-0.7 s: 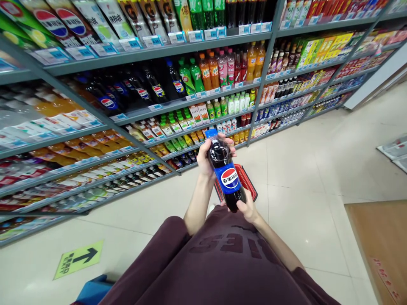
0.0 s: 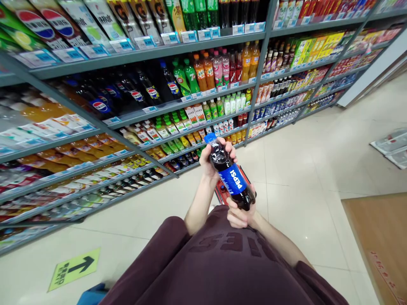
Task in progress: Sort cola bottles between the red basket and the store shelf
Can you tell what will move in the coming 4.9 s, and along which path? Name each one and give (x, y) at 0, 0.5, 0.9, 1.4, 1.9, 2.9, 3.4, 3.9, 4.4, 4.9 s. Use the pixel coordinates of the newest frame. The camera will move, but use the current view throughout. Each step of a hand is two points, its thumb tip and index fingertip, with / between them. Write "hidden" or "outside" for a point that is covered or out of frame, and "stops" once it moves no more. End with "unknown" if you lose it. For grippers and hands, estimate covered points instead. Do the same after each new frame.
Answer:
Pepsi bottle with blue cap: (231, 174) (226, 171) (227, 168) (231, 166) (232, 165) (230, 167) stops
left hand: (210, 142)/(222, 145) (211, 139)/(222, 141) (221, 138)/(227, 138) (229, 138)/(230, 138) (228, 136)/(231, 138) (224, 137)/(230, 138) (219, 138)/(226, 137) stops
right hand: (249, 185)/(231, 206) (247, 189)/(225, 199) (230, 198)/(226, 195) (228, 194)/(228, 189) (230, 193)/(230, 191) (227, 195)/(229, 185) stops

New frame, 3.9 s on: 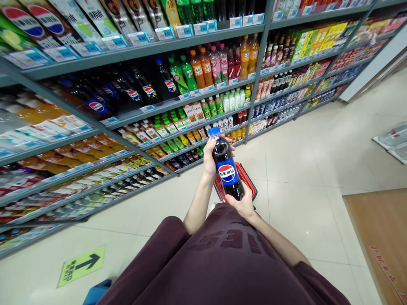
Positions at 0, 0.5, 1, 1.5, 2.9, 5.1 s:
Pepsi bottle with blue cap: (226, 167) (227, 168) (227, 168) (227, 167) (230, 169) (102, 93)
left hand: (215, 139)/(223, 137) (217, 139)/(225, 138) (214, 140)/(224, 138) (205, 140)/(219, 139) (217, 139)/(223, 139) (110, 98)/(91, 84)
right hand: (224, 195)/(229, 183) (225, 196)/(230, 183) (225, 196)/(230, 184) (229, 191)/(244, 176) (235, 194)/(235, 192) unknown

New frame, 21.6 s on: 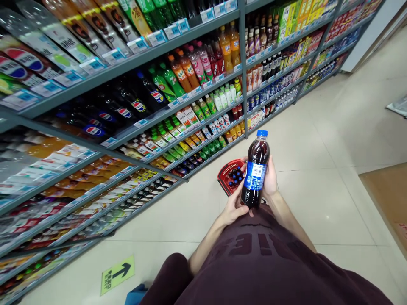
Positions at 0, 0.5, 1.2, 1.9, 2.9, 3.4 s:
Pepsi bottle with blue cap: (256, 171) (249, 176) (258, 178) stops
left hand: (248, 210)/(246, 178) (258, 214)/(245, 185) (252, 218)/(247, 186) (252, 214)/(246, 185) stops

